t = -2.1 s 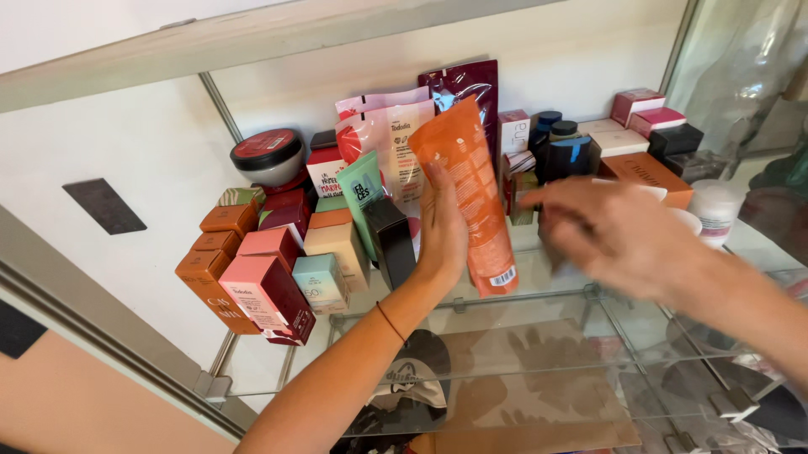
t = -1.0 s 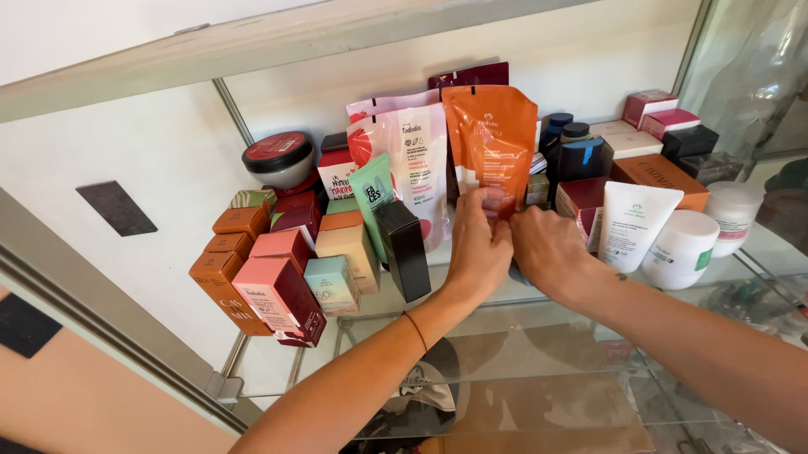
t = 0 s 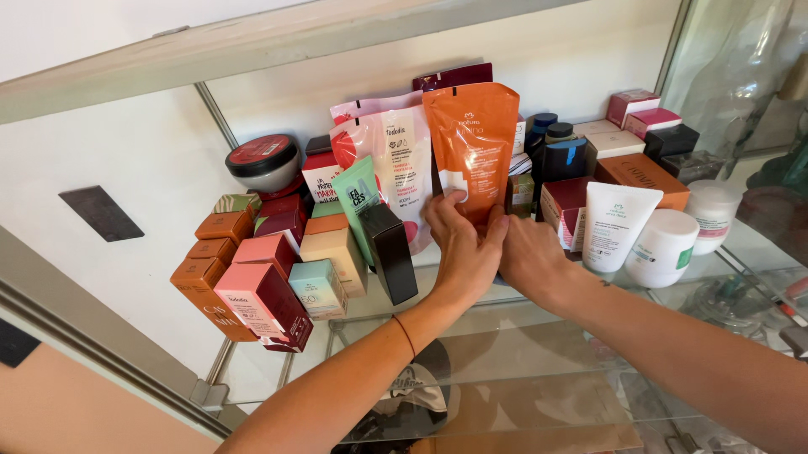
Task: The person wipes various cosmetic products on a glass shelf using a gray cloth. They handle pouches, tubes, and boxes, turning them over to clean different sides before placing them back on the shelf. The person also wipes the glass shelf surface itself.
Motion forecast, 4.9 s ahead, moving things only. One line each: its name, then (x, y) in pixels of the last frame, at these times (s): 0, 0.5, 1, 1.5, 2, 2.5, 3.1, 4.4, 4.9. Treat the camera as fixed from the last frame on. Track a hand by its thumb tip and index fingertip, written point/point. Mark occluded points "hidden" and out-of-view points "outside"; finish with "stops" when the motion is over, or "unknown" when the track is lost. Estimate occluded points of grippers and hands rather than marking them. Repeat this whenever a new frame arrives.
gray cloth: hidden hidden hidden (643, 239) (606, 242) (496, 198) (509, 163) (488, 208) (522, 164)
white tube with pale green cap: (615, 224) (615, 224) (615, 224) (604, 227) (551, 247) (503, 231) (491, 194) (504, 199) (500, 200)
left hand: (505, 215)/(462, 190) (508, 212)/(466, 182) (520, 210)/(472, 170) (520, 217)/(511, 183) (511, 212)/(548, 206) (504, 217)/(515, 222) (471, 174)/(502, 189) (481, 184)/(500, 202) (485, 178)/(513, 192)
right hand: (503, 247)/(502, 226) (508, 253)/(505, 252) (488, 263)/(487, 271) (618, 196)/(626, 168) (566, 192)/(565, 203) (482, 218)/(499, 193) (511, 192)/(507, 184) (496, 222)/(493, 219) (529, 165)/(524, 162)

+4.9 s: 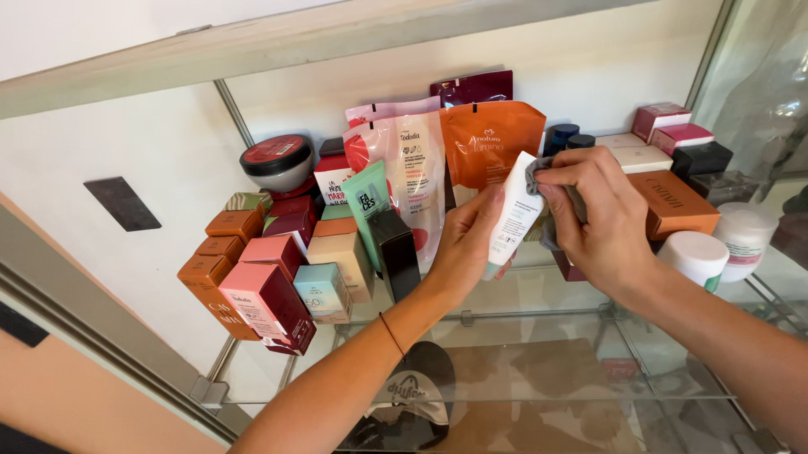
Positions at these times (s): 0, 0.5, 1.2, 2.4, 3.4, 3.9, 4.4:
gray cloth: (540, 179) (489, 255) (485, 247) hidden (511, 230) (531, 208) (547, 199)
white tube with pale green cap: (515, 214) (501, 190) (505, 194) (495, 199) (506, 205) (515, 237) (513, 207)
left hand: (500, 191)/(529, 208) (469, 166)/(500, 190) (471, 180)/(519, 176) (477, 188)/(494, 168) (486, 184)/(512, 169) (503, 201)/(534, 203) (497, 187)/(526, 170)
right hand: (547, 181)/(543, 177) (497, 268)/(487, 266) (498, 260)/(484, 261) (483, 268)/(476, 271) (502, 233)/(496, 232) (530, 199)/(522, 194) (547, 180)/(546, 177)

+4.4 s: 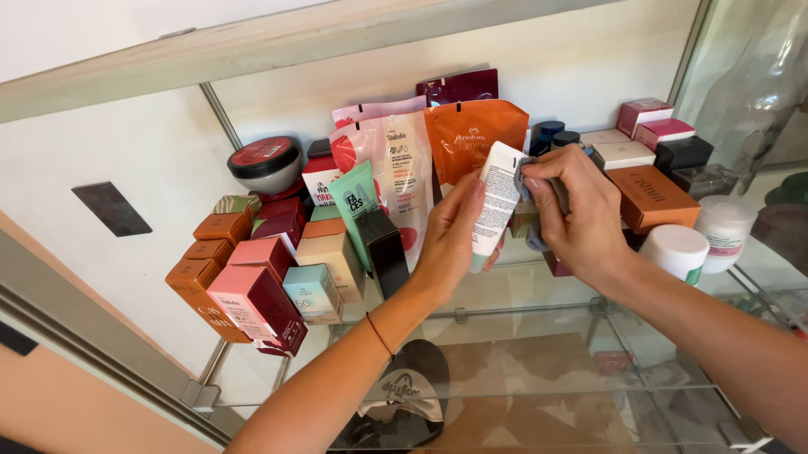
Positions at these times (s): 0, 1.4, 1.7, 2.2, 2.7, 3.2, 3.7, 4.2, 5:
gray cloth: (530, 195) (517, 269) (528, 278) (539, 251) (585, 213) (503, 229) (546, 209) (477, 250) (479, 229)
white tube with pale green cap: (496, 204) (472, 189) (478, 191) (451, 165) (520, 216) (494, 208) (494, 227) (499, 191) (507, 191)
left hand: (480, 185)/(509, 168) (495, 218)/(451, 151) (506, 223)/(461, 160) (495, 197)/(418, 121) (506, 200)/(526, 215) (471, 190)/(504, 198) (471, 196)/(507, 220) (434, 169)/(496, 179) (434, 183)/(498, 213)
right hand: (529, 176)/(529, 174) (497, 204)/(487, 208) (491, 209)/(483, 237) (529, 173)/(519, 212) (597, 191)/(639, 190) (488, 231)/(486, 216) (583, 173)/(569, 212) (455, 281)/(460, 232) (490, 258)/(471, 218)

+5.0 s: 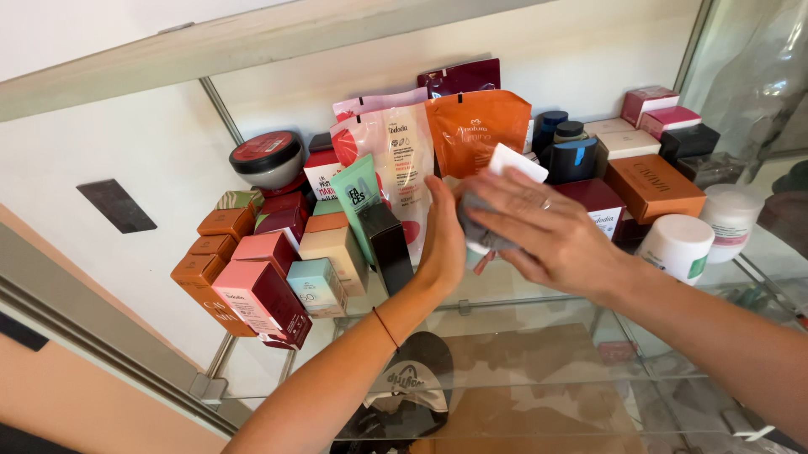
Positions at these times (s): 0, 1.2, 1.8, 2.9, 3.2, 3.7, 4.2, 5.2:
gray cloth: (480, 221) (593, 110) (583, 125) (542, 259) (567, 262) (543, 269) (549, 259) (572, 201)
white tube with pale green cap: (508, 183) (528, 210) (520, 193) stops
tall black box: (388, 248) (388, 248) (388, 248) (484, 256) (498, 267) (483, 278) (467, 269) (523, 237)
left hand: (434, 175)/(499, 204) (532, 234)/(527, 214) (517, 236)/(506, 239) (512, 279)/(471, 192) (511, 282)/(501, 189) (496, 313)/(502, 251) (494, 292)/(494, 233) (373, 187)/(353, 168)
right hand: (491, 250)/(472, 210) (613, 132)/(592, 92) (601, 141)/(583, 108) (488, 268)/(473, 217) (523, 280)/(495, 232) (516, 292)/(507, 265) (515, 291)/(513, 234) (540, 226)/(516, 181)

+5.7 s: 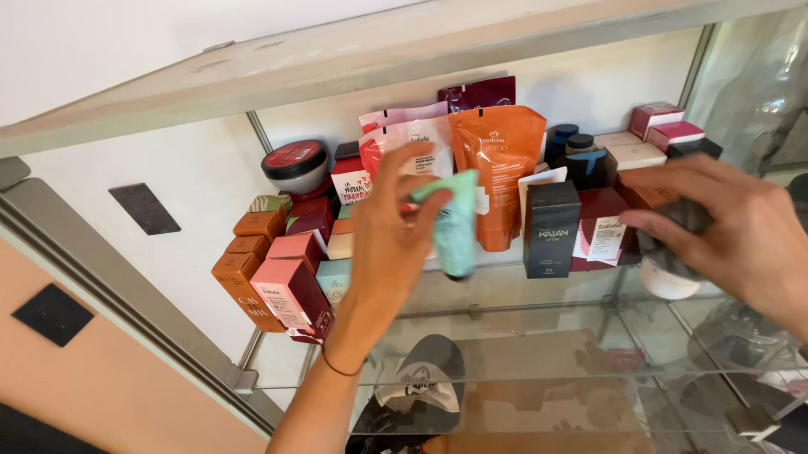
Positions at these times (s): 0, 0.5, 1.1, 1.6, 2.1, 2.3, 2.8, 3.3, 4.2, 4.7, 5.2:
gray cloth: (675, 233) (704, 291) (727, 283) hidden hidden hidden hidden hidden hidden hidden hidden
mint green Faces tube: (452, 224) (586, 235) (587, 230) (561, 246) stops
pink Tododia refill pouch: (419, 151) (419, 151) (419, 151) (419, 151) (419, 151) (419, 151) (406, 193) (414, 212) (689, 254) (710, 240) (672, 230)
left hand: (451, 195)/(437, 152) (592, 194)/(591, 159) (582, 220)/(579, 182) (382, 181)/(380, 167) (351, 188)/(347, 170) (343, 186)/(342, 169) (339, 184)/(331, 165) (345, 187)/(327, 164) (505, 264)/(509, 252) (632, 374)/(672, 331) (604, 351)/(614, 319)
right hand: (627, 229)/(627, 182) (701, 302)/(675, 282) (748, 293)/(729, 271) unknown

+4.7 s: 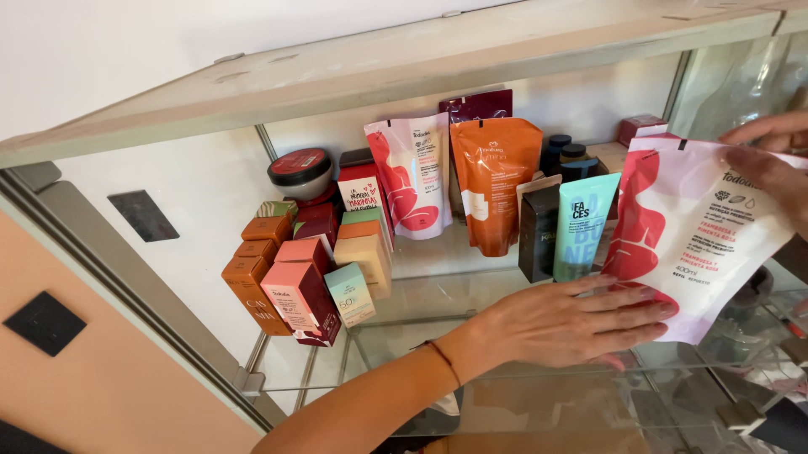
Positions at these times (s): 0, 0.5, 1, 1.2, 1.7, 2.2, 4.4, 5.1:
pink Tododia refill pouch: (697, 237) (663, 227) (569, 263) stops
pink Tododia refill pouch: (412, 175) (412, 175) (400, 172) (402, 174) (418, 181) (434, 196) (623, 250) (623, 250)
left hand: (628, 366)/(664, 324) (602, 344)/(611, 313) (583, 331)/(573, 312) (583, 337)/(570, 310) (580, 333)/(568, 311) (586, 335)/(580, 320) (416, 286)/(414, 272) (397, 304)/(372, 257)
right hand: (724, 147)/(719, 152) (691, 130)/(693, 113) (408, 134)/(405, 122) (400, 128)/(399, 122) (413, 119)/(411, 128) (422, 114)/(442, 117) (719, 290)/(695, 267) (453, 324)/(459, 276)

